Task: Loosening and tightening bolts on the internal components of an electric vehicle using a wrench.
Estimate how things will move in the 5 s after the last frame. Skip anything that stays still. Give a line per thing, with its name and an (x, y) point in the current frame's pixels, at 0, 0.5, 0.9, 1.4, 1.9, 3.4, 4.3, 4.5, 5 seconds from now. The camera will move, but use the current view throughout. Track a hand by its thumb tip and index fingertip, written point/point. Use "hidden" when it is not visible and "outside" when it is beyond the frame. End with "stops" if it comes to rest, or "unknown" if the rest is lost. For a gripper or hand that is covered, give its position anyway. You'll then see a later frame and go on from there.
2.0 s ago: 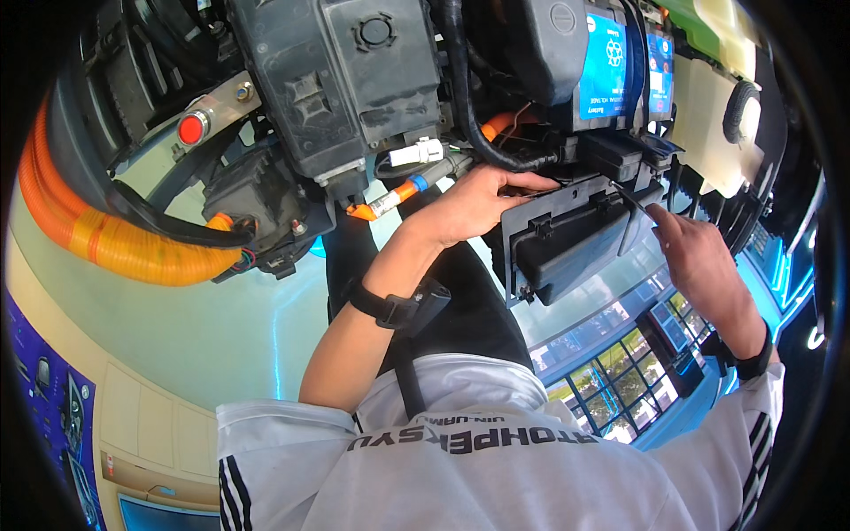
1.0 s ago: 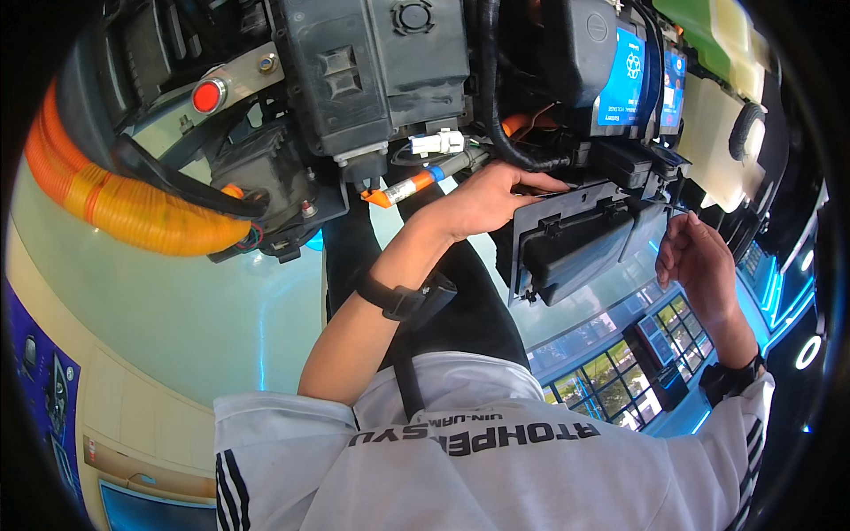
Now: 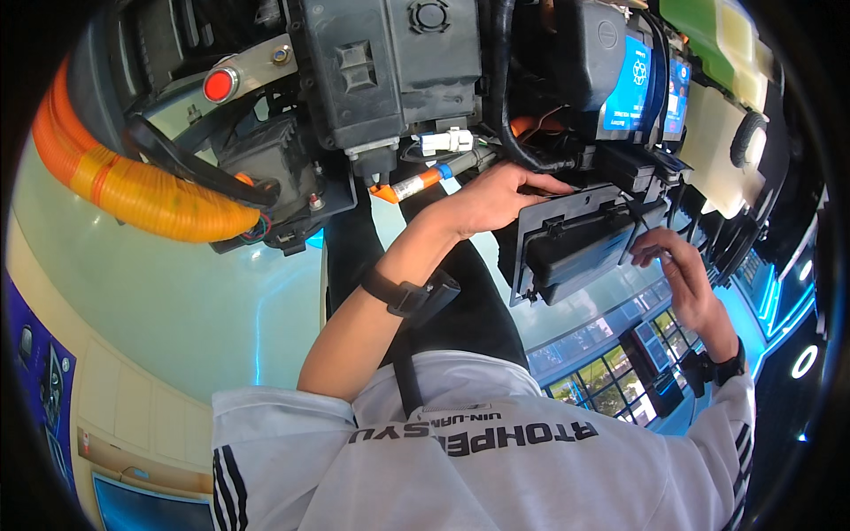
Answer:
right hand: (664, 250)/(644, 237) (688, 216)/(658, 206) (664, 256)/(652, 228) (653, 260)/(655, 248) (675, 239)/(659, 207) (686, 219)/(664, 220) (675, 217)/(661, 241) (665, 218)/(658, 245) (664, 239)/(661, 224)

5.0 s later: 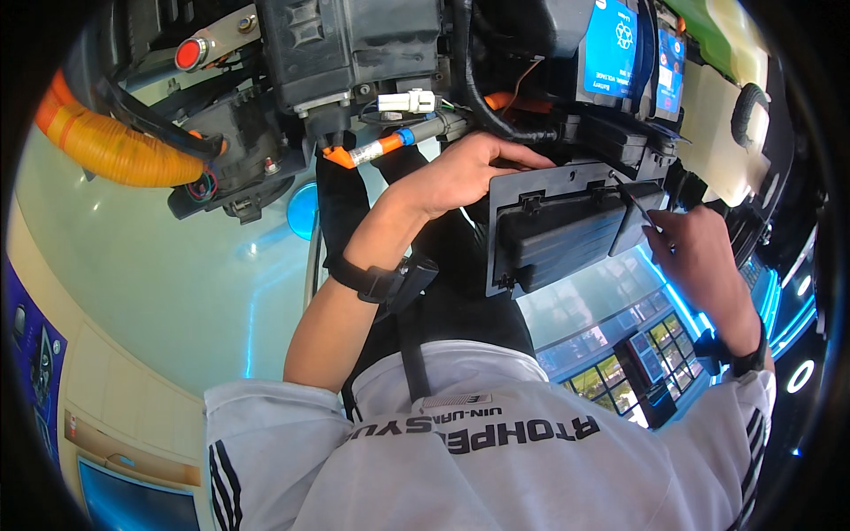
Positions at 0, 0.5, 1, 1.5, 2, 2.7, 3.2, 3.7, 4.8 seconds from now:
L-shaped metal hex wrench: (643, 211) (647, 189) (644, 200) (644, 202) (643, 202) (640, 205) (639, 209) (643, 200) (640, 199)
left hand: (533, 180)/(554, 165) (534, 177)/(553, 167) (536, 174)/(557, 165) (532, 177)/(557, 167) (545, 171)/(561, 168) (554, 171)/(570, 166) (569, 169)/(576, 163) (567, 166)/(561, 157) (576, 171)/(590, 167)
right hand: (662, 229)/(659, 213) (665, 184)/(656, 202) (656, 232)/(653, 218) (656, 216)/(653, 223) (657, 227)/(649, 218) (655, 242)/(643, 227) (650, 248)/(638, 233) (672, 208)/(647, 204) (663, 212)/(647, 208)

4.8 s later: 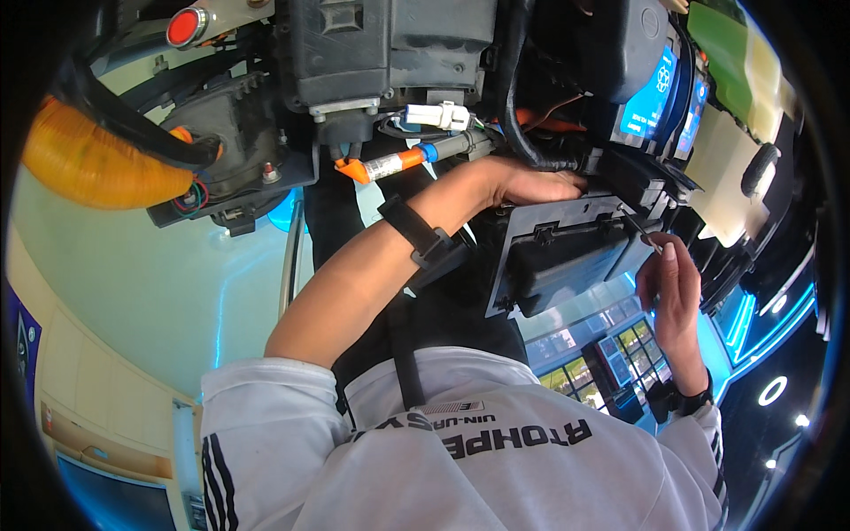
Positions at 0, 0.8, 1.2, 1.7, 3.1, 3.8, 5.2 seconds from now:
left hand: (585, 197)/(594, 191) (583, 199)/(598, 191) (582, 198)/(594, 189) (580, 194)/(590, 185) (583, 196)/(598, 197) (586, 195)/(590, 184) (568, 184)/(578, 179)
right hand: (664, 246)/(647, 238) (657, 252)/(651, 221) (676, 225)/(653, 225) (654, 248)/(651, 227) (650, 234)/(635, 248) (679, 230)/(657, 217) (665, 266)/(640, 245)

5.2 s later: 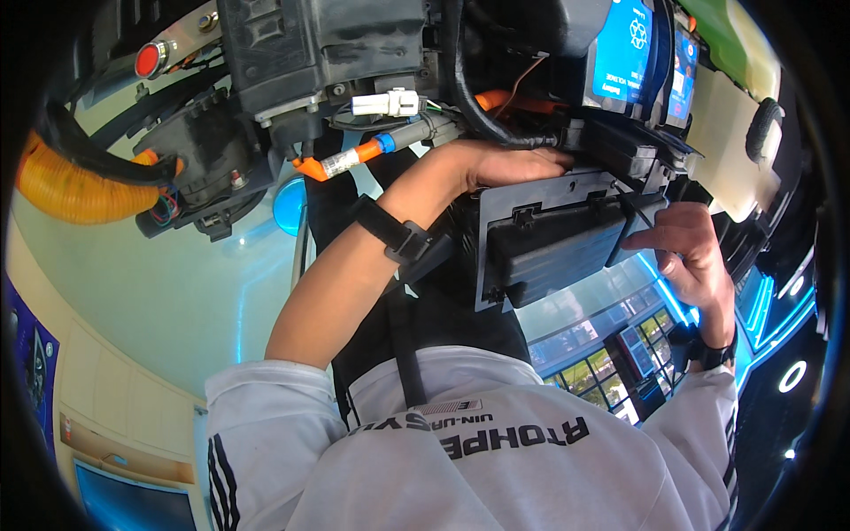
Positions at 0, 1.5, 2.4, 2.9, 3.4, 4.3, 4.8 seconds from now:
L-shaped metal hex wrench: (641, 216) (648, 220) (658, 229) (662, 214) (652, 230) (640, 236) (656, 220)
left hand: (558, 166)/(572, 162) (550, 171)/(544, 157) (531, 172)/(534, 152) (523, 174)/(528, 166) (524, 174)/(523, 172) (535, 169)/(538, 159) (541, 167)/(540, 159)
right hand: (666, 247)/(639, 227) (695, 241)/(665, 247) (689, 236)/(665, 203) (686, 237)/(664, 217) (690, 253)/(652, 240) (670, 249)/(665, 214) (692, 244)/(659, 237)

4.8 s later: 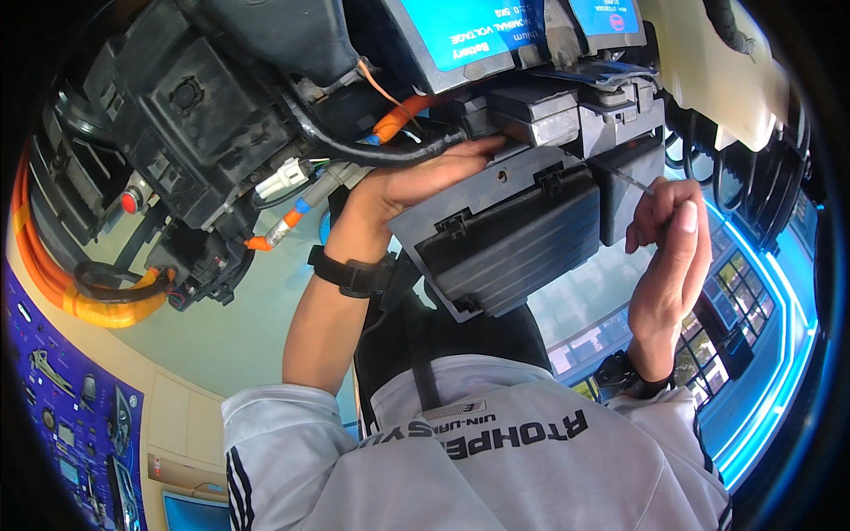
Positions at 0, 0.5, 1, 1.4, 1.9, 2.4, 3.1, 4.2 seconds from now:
L-shaped metal hex wrench: (632, 182) (625, 192) (626, 198) (646, 181) (628, 187) (647, 188) (653, 168) (635, 183)
right hand: (687, 204)/(646, 202) (707, 206)/(645, 210) (683, 206)/(634, 174) (675, 201)/(646, 183) (683, 213)/(628, 194) (693, 189)/(661, 150) (703, 192)/(660, 158) (694, 216)/(655, 205)

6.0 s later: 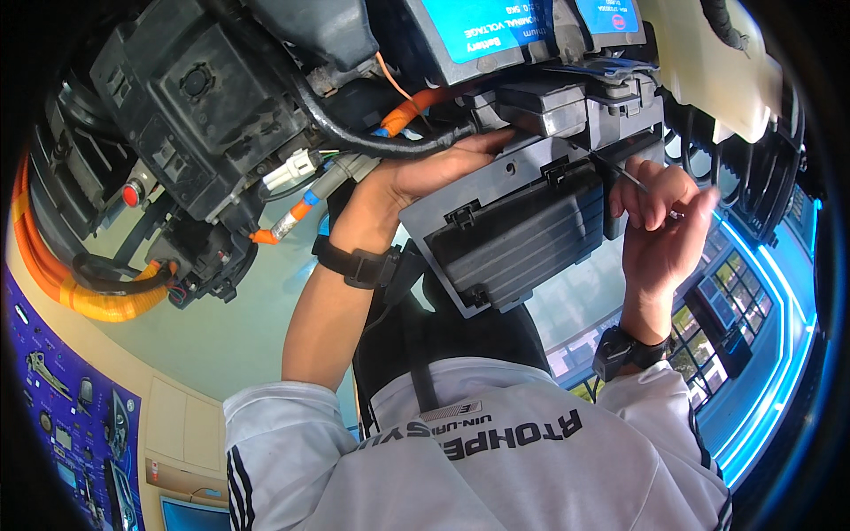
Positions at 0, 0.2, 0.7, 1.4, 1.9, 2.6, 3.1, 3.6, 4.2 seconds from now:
L-shaped metal hex wrench: (636, 183) (640, 184) (631, 176) (640, 164) (655, 162) hidden hidden (629, 179) hidden
right hand: (698, 175)/(654, 178) (695, 182)/(661, 178) (675, 189)/(647, 135) (724, 176)/(668, 153) (702, 168)/(663, 132) (678, 185)/(682, 206) (583, 154)/(605, 145) (599, 150)/(614, 141) (631, 151)/(637, 140)

